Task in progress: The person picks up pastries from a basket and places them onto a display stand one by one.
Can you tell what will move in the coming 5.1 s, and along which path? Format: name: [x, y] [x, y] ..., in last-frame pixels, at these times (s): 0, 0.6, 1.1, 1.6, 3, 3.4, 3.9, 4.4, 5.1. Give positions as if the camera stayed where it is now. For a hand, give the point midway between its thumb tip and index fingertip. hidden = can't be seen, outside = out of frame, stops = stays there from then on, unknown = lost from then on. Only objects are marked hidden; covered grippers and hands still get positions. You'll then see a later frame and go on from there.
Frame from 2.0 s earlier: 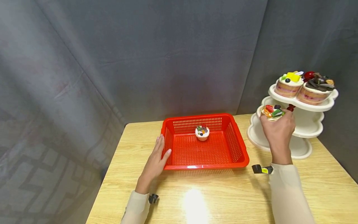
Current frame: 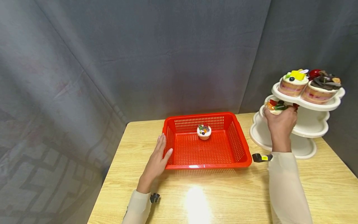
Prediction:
right hand: [282, 106] [281, 108] [282, 111] [261, 111] [210, 111] [208, 120] [208, 126] [207, 132] [205, 134]

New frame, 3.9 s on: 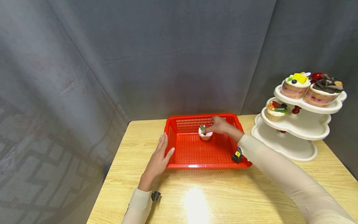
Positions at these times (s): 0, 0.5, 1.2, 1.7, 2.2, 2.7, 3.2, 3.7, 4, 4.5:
white-frosted cupcake with blueberry, strawberry and leaf: [205, 133] [205, 132] [204, 133] [203, 133] [203, 131] [208, 123] [215, 122] [226, 121] [234, 122] [246, 123]
right hand: [210, 126] [208, 132] [207, 134] [206, 134] [206, 132] [212, 123] [218, 122] [230, 121] [237, 122] [249, 124]

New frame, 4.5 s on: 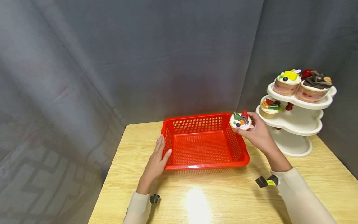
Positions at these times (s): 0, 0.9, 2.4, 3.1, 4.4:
white-frosted cupcake with blueberry, strawberry and leaf: [241, 122] [272, 122] [302, 118] stops
right hand: [244, 122] [277, 122] [309, 117] stops

